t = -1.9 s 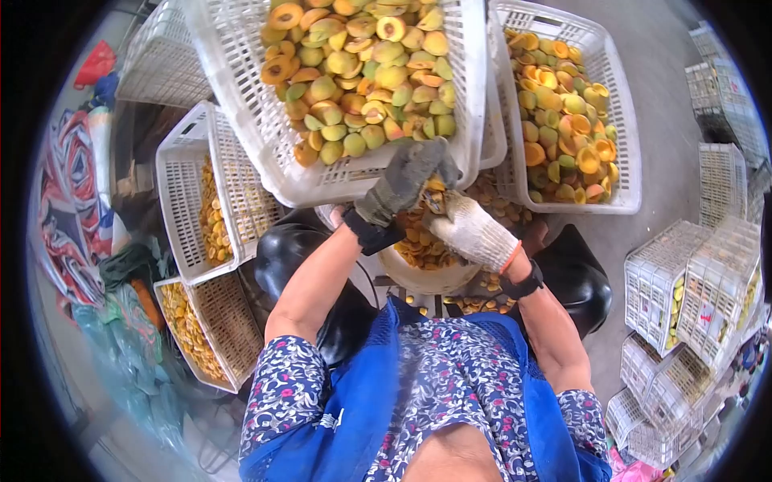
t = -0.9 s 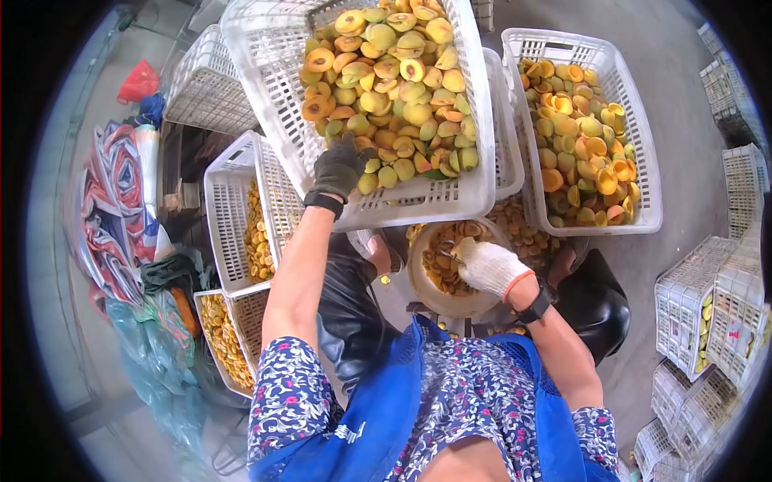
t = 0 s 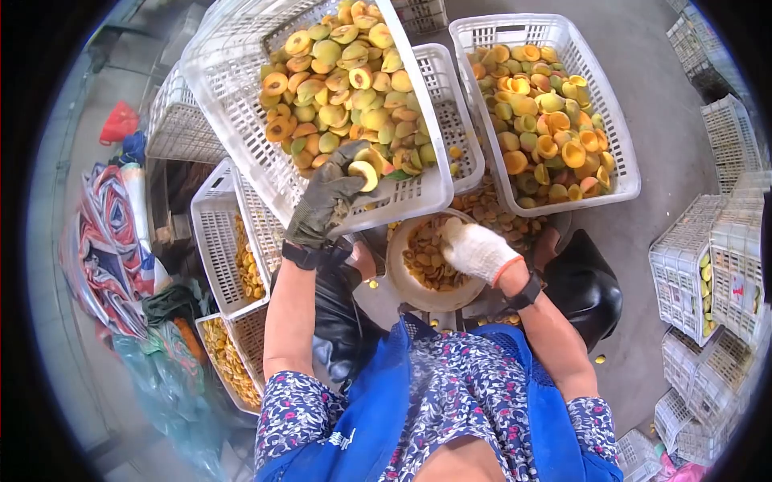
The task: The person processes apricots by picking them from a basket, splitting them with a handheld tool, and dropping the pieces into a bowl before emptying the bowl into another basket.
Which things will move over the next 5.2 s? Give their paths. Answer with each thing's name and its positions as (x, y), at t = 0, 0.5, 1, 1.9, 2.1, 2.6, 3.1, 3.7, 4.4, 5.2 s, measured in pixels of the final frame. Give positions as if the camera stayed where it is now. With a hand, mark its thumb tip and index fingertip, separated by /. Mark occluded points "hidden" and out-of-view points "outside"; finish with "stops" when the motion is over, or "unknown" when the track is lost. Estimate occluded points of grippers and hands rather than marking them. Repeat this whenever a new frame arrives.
metal pitting tool: (437, 239) (430, 191) (425, 186) (399, 232) (416, 263) (418, 233) (428, 191) (422, 210) (405, 237) (422, 255)
yellow-green apricot half: (362, 176) (402, 177) (418, 177) (391, 215) (336, 175) hidden hidden hidden hidden hidden
yellow-green apricot half: hidden hidden hidden hidden hidden hidden (415, 180) (418, 197) (395, 231) hidden
left hand: (361, 177)/(365, 147) (403, 185)/(403, 157) (413, 187)/(410, 165) (364, 171)/(391, 175) (320, 161)/(329, 150) (416, 177)/(416, 160) (402, 172)/(419, 162) (404, 177)/(427, 182) (375, 184)/(396, 216) (418, 170)/(421, 156)
right hand: (447, 245)/(446, 237) (437, 224)/(430, 214) (431, 221)/(426, 213) (407, 255)/(404, 259) (422, 282)/(425, 272) (429, 259)/(428, 255) (437, 226)/(431, 215) (425, 227)/(426, 220) (410, 257)/(404, 263) (439, 269)/(441, 262)

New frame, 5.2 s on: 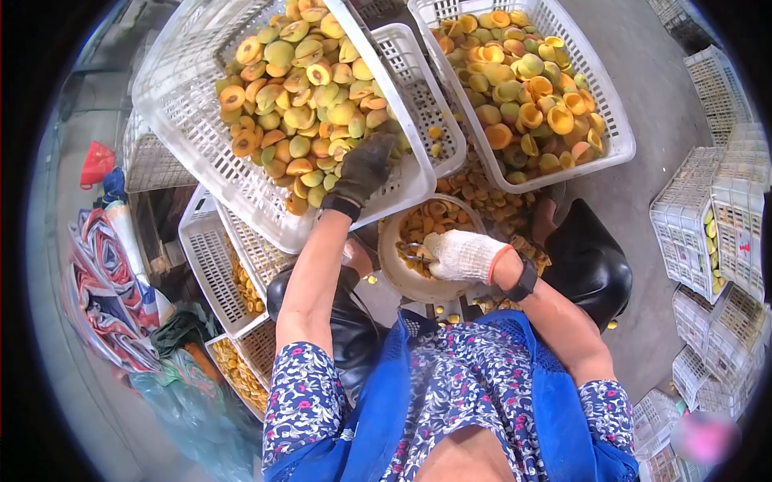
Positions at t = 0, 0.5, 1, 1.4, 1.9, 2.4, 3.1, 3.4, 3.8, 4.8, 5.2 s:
metal pitting tool: (411, 251) (410, 246) (416, 190) (418, 177) (430, 182) (411, 175) (409, 169) (393, 192) (393, 229) (413, 254) (409, 253)
yellow apricot half: hidden hidden (374, 162) (358, 163) hidden hidden hidden hidden hidden hidden hidden
orange apricot half: (233, 96) (233, 96) (233, 96) (233, 96) (260, 111) (294, 130) (386, 160) (374, 182) (377, 216) (398, 151) hidden
left hand: (395, 160)/(396, 144) (400, 146)/(386, 132) (376, 169)/(377, 155) (356, 172)/(355, 150) (231, 95)/(217, 79) (298, 134)/(293, 118) (393, 176)/(378, 146) (363, 165)/(388, 161) (368, 183)/(394, 204) (385, 140)/(389, 137) outside/(340, 6)
right hand: (431, 264)/(433, 255) (426, 260)/(423, 250) (420, 224)/(423, 208) (423, 208)/(420, 199) (432, 204)/(426, 196) (406, 201)/(413, 185) (415, 204)/(412, 192) (395, 213)/(402, 203) (393, 244)/(397, 235) (428, 270)/(429, 265) (421, 262)/(428, 255)

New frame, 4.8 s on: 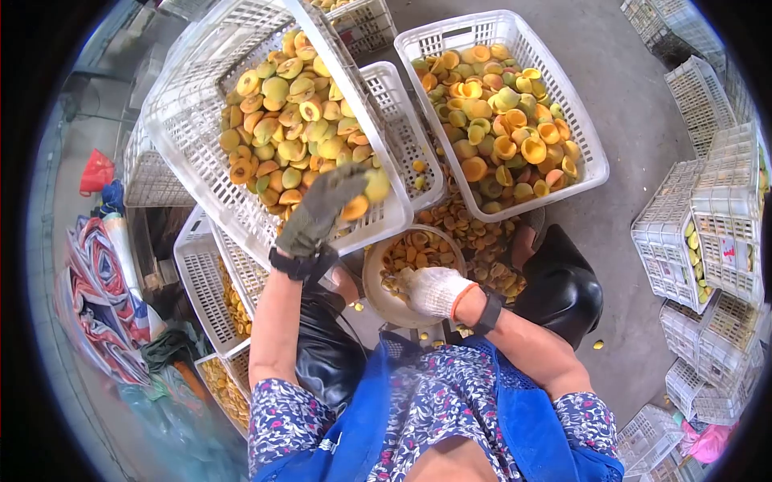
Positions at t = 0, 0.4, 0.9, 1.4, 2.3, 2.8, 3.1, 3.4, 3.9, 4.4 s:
metal pitting tool: (392, 280) (388, 278) (389, 257) (378, 209) (371, 235) (372, 252) (390, 241) (408, 229) (439, 210) (510, 159)
orange apricot half: (355, 208) (355, 208) (348, 210) (357, 194) (364, 222) (372, 241) (389, 269) (406, 297) (413, 292) (419, 286)
left hand: (364, 176)/(369, 172) (312, 46)/(326, 55) (346, 212)/(341, 193) (346, 203)/(353, 188) (333, 192)/(361, 196) (350, 212)/(366, 226) (296, 210)/(313, 221) (303, 207)/(322, 209) (421, 282)/(420, 279) (417, 278)/(419, 267)
right hand: (405, 294)/(407, 289) (398, 286)/(406, 280) (399, 268)/(402, 257) (377, 237)/(382, 222) (372, 248)/(374, 241) (367, 277)/(372, 281) (395, 293)/(399, 288) (400, 280)/(394, 270) (452, 244)/(448, 234) (491, 178)/(489, 184)

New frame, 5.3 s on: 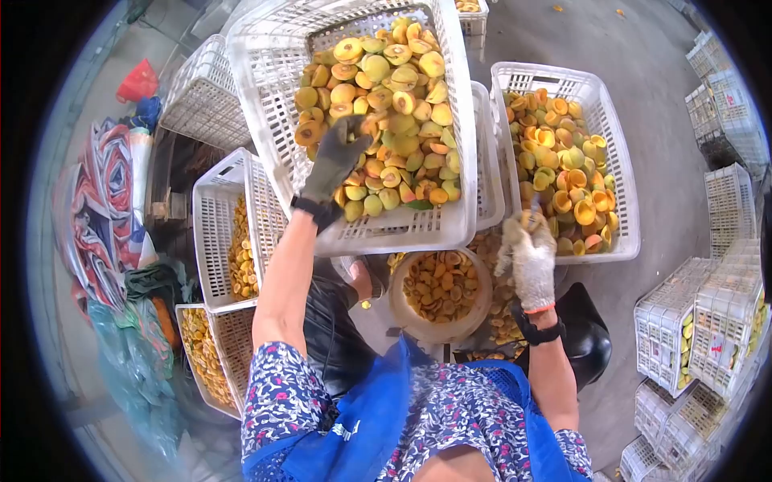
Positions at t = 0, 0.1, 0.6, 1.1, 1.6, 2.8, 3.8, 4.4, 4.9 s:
metal pitting tool: (534, 210) (500, 216) (451, 220) (453, 240) (434, 259) (438, 270) (455, 218) (450, 229) (437, 251)
orange apricot half: hidden (385, 157) (441, 215) (454, 226) (437, 241) hidden hidden hidden hidden
orange apricot half: (308, 133) (308, 133) (308, 133) (308, 133) (308, 133) hidden (440, 198) (450, 210) (436, 234)
left hand: (368, 140)/(362, 118) (379, 159)/(383, 145) (430, 208)/(446, 191) (452, 211)/(464, 206) (431, 211)/(450, 228) (316, 130)/(319, 121) (432, 206)/(429, 200) (444, 223)/(440, 200) (426, 203)/(447, 225)
right hand: (514, 223)/(514, 221) (484, 232)/(486, 227) (457, 257)/(453, 248) (453, 265)/(451, 252) (433, 277)/(433, 268) (452, 291)/(450, 287) (452, 250)/(450, 241) (449, 256)/(448, 251) (433, 268)/(435, 272)

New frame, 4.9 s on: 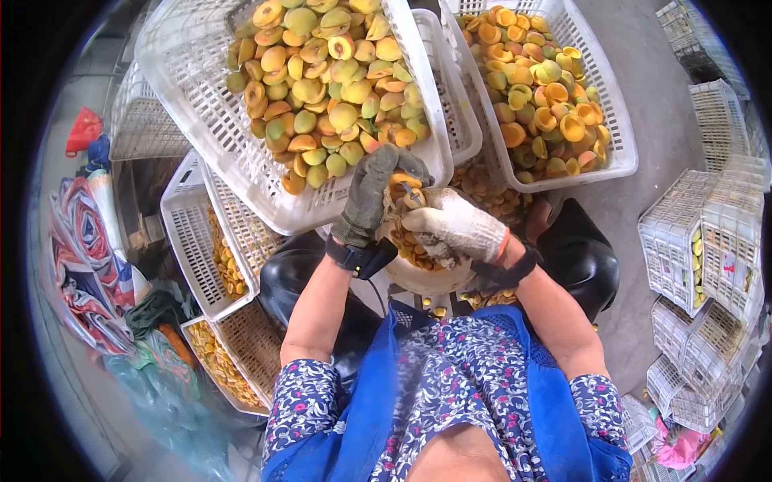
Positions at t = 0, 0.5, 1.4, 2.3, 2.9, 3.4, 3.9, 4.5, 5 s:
metal pitting tool: (411, 200) (411, 240) (422, 183) (429, 163) (408, 210) (412, 236) (429, 181) (429, 160) (418, 174)
orange apricot half: (405, 182) (366, 137) hidden hidden hidden hidden hidden hidden hidden
yellow-orange apricot half: hidden hidden hidden (420, 148) (401, 191) (431, 51) hidden hidden hidden
yellow-orange apricot half: hidden hidden hidden hidden hidden hidden (357, 109) (420, 146) (414, 160)
left hand: (384, 149)/(416, 168) (339, 111)/(369, 106) (293, 115)/(304, 106) (412, 160)/(406, 140) (386, 157)/(416, 183) (348, 66)/(372, 50) (359, 114)/(353, 94) (411, 154)/(410, 122) (395, 137)/(420, 133)
right hand: (411, 221)/(415, 224) (432, 260)/(435, 251) (422, 216)/(423, 202) (436, 200)/(431, 190) (417, 236)/(415, 233) (430, 249)/(431, 242) (433, 211)/(430, 200) (435, 204)/(428, 188) (420, 204)/(426, 198)

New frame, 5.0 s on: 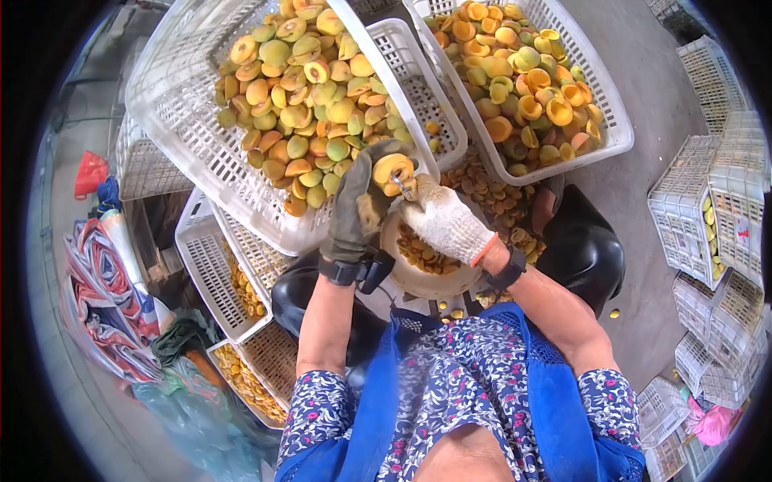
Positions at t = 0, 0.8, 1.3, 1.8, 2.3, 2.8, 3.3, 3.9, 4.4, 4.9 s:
metal pitting tool: (403, 183) (408, 270) (408, 230) (418, 159) (402, 189) (402, 201) (401, 209) (406, 250) (423, 221) (413, 173)
yellow-orange apricot half: (392, 171) (336, 195) hidden hidden hidden hidden hidden hidden hidden hidden
red-blushed apricot half: hidden hidden hidden (386, 162) (380, 177) (395, 188) (390, 201) (357, 204) hidden hidden
left hand: (368, 153)/(396, 144) (311, 179)/(328, 168) (315, 149)/(297, 138) (378, 164)/(379, 138) (354, 165)/(378, 146) (370, 166)/(398, 165) (362, 163)/(399, 176) (328, 176)/(357, 186) (320, 155)/(305, 148) (312, 152)/(346, 148)
right hand: (408, 213)/(414, 205) (425, 284)/(426, 278) (420, 251)/(419, 244) (418, 190)/(420, 188) (414, 222)/(408, 212) (403, 226)/(407, 211) (404, 229)/(405, 216) (419, 262)/(415, 256) (436, 236)/(434, 225) (413, 205)/(416, 189)

